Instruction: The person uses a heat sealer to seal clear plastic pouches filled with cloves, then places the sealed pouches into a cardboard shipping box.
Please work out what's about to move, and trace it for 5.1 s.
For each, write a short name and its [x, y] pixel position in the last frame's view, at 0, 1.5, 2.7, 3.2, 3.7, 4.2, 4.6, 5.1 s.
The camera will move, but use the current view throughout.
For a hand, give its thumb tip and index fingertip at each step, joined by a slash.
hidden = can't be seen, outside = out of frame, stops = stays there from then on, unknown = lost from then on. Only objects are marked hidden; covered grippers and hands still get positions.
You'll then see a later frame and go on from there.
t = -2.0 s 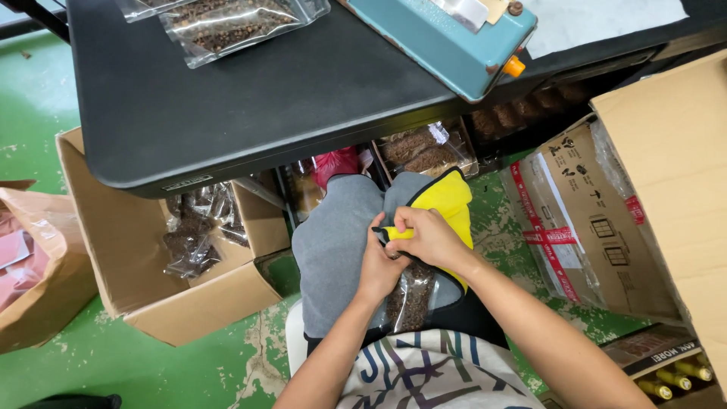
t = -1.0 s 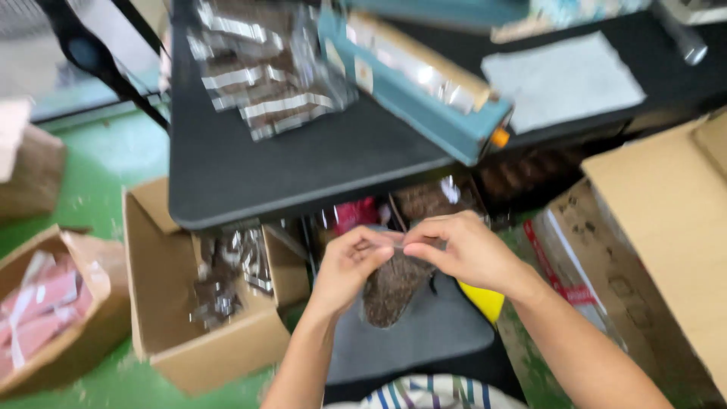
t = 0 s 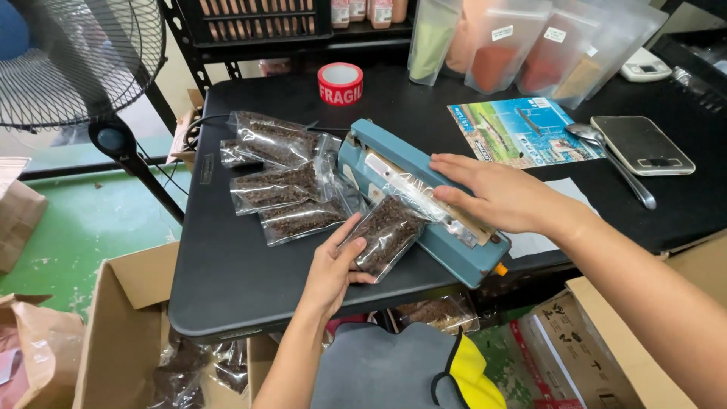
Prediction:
grey and yellow cloth: [403, 369] [403, 369] [403, 369] [403, 369] [428, 406] [403, 399] [400, 394] [393, 394]
teal heat sealer: [420, 202] [421, 202] [420, 212] [453, 249] stops
clear pouch of cloves: [389, 234] [387, 234] [336, 259] stops
clear pouch of cloves: [307, 219] [307, 219] [308, 222] [256, 269] outside outside outside outside
left hand: [359, 244]/[356, 221] [359, 243]/[355, 219] [274, 219]/[267, 232] [216, 308]/[179, 323] outside [402, 398]/[407, 391] [388, 398]/[387, 383] [382, 395]/[388, 395]
right hand: [431, 185]/[432, 169] [435, 201]/[434, 175] [460, 174]/[484, 201] [453, 338]/[459, 311] [553, 381]/[554, 382] [466, 359]/[460, 352] [446, 352]/[441, 354] [427, 348]/[425, 358]

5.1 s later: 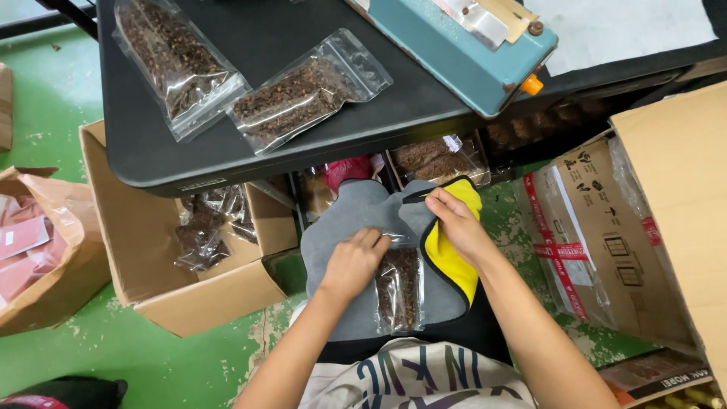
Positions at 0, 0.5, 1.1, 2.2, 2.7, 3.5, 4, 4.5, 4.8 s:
grey and yellow cloth: [389, 244] [388, 245] [394, 233] [383, 233] [408, 233] [419, 229] stops
clear pouch of cloves: [399, 286] [401, 289] [411, 294] [461, 288] [513, 282] [713, 252] outside outside outside
left hand: [379, 245]/[386, 246] [384, 239]/[387, 239] [414, 243]/[420, 242] [492, 256]/[490, 257] [573, 253]/[573, 254] outside outside outside outside
right hand: [428, 200]/[426, 210] [381, 252]/[396, 231] [447, 268]/[439, 257] [500, 260]/[509, 228] [625, 256]/[662, 234] outside outside outside outside

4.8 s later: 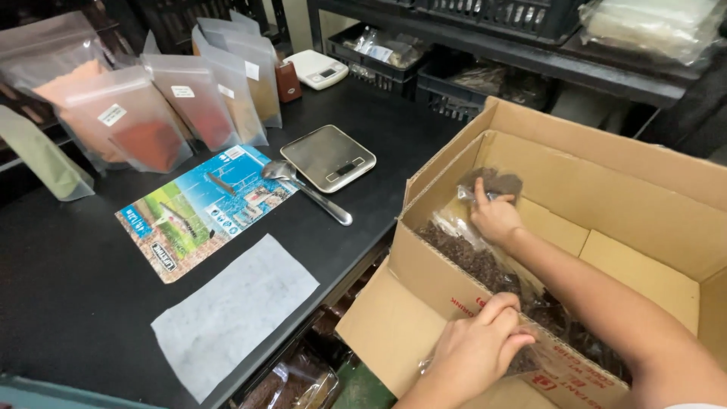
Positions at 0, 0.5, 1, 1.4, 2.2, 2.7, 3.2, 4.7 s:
clear pouch of cloves: [505, 358] [522, 357] [463, 392] outside outside outside outside outside
clear pouch of cloves: [503, 187] [513, 186] [484, 221] outside outside stops
clear pouch of cloves: [478, 184] [492, 180] [471, 261] outside outside stops
left hand: [532, 339]/[511, 330] [533, 331]/[511, 329] [459, 325]/[454, 332] outside outside outside outside outside
right hand: [481, 212]/[473, 201] [509, 207]/[476, 184] [523, 285]/[483, 216] outside outside outside outside outside

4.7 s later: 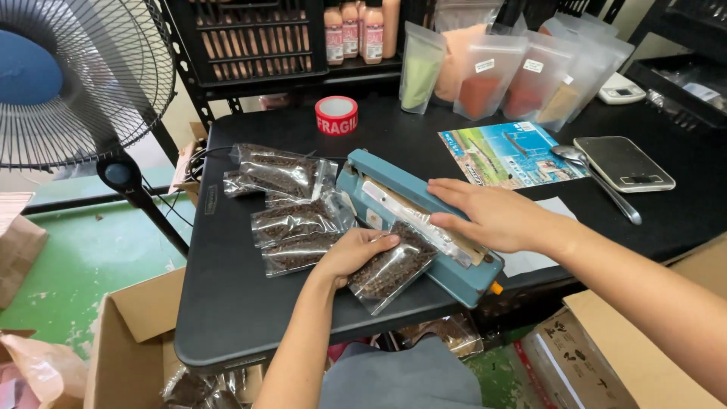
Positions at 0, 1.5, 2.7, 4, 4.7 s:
clear pouch of cloves: [298, 220] [298, 220] [298, 220] [324, 232] [389, 279]
clear pouch of cloves: [304, 252] [304, 252] [304, 252] [325, 273] [367, 315]
left hand: [396, 237]/[394, 238] [397, 237]/[391, 235] [396, 241]/[393, 230] [300, 257]/[295, 201] [361, 296]/[385, 298]
right hand: [430, 216]/[430, 194] [442, 224]/[432, 197] [459, 215]/[486, 243] [366, 297]/[344, 270] [454, 243]/[431, 241]

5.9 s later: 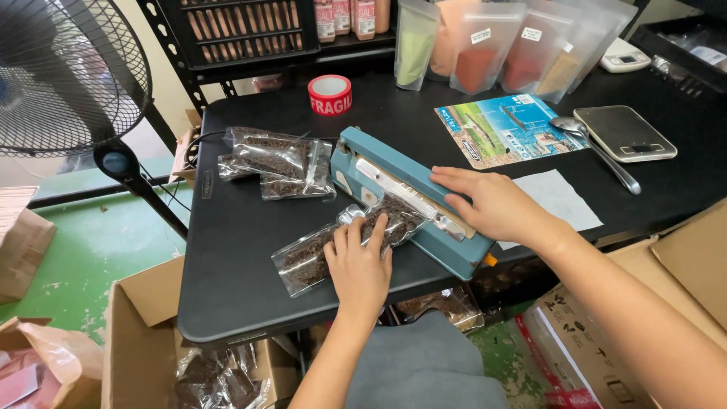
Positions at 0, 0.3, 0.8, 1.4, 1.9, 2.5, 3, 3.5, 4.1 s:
clear pouch of cloves: [398, 220] [398, 220] [394, 221] [392, 223] [393, 223] [313, 196] [323, 226] stops
clear pouch of cloves: [318, 254] [318, 254] [318, 254] [318, 254] [318, 254] [318, 254] [381, 250] [374, 240] [371, 238]
left hand: [384, 250]/[382, 217] [382, 249]/[382, 218] [384, 251]/[382, 220] [368, 251]/[379, 216] [366, 252]/[381, 219] [348, 241]/[323, 195] [381, 250]/[388, 226] [403, 233]/[411, 212] [402, 232]/[411, 213]
right hand: [449, 195]/[430, 178] [448, 198]/[431, 180] [448, 199]/[431, 179] [453, 196]/[478, 228] [458, 193]/[478, 229] [448, 163]/[486, 193] [420, 135]/[474, 186] [418, 184]/[475, 214] [425, 193]/[467, 224]

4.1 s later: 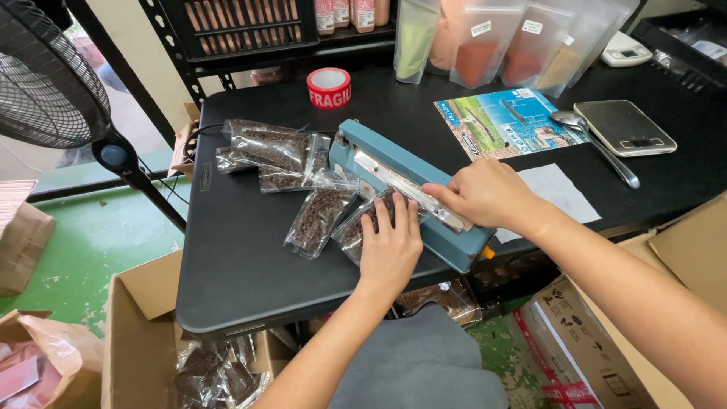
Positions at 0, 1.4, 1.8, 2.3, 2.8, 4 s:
clear pouch of cloves: [319, 217] [319, 217] [319, 217] [307, 215] [97, 316] hidden
clear pouch of cloves: [373, 226] [410, 218] [408, 225] [347, 246] [101, 354] hidden
left hand: [402, 224]/[411, 205] [398, 245]/[369, 211] [388, 254]/[371, 212] [343, 264]/[324, 235] [177, 341]/[148, 324] [306, 195]/[284, 136]
right hand: [426, 184]/[468, 215] [459, 173]/[485, 208] [461, 170]/[485, 205] [380, 191]/[393, 195] [194, 328]/[161, 304] [333, 221]/[338, 223]

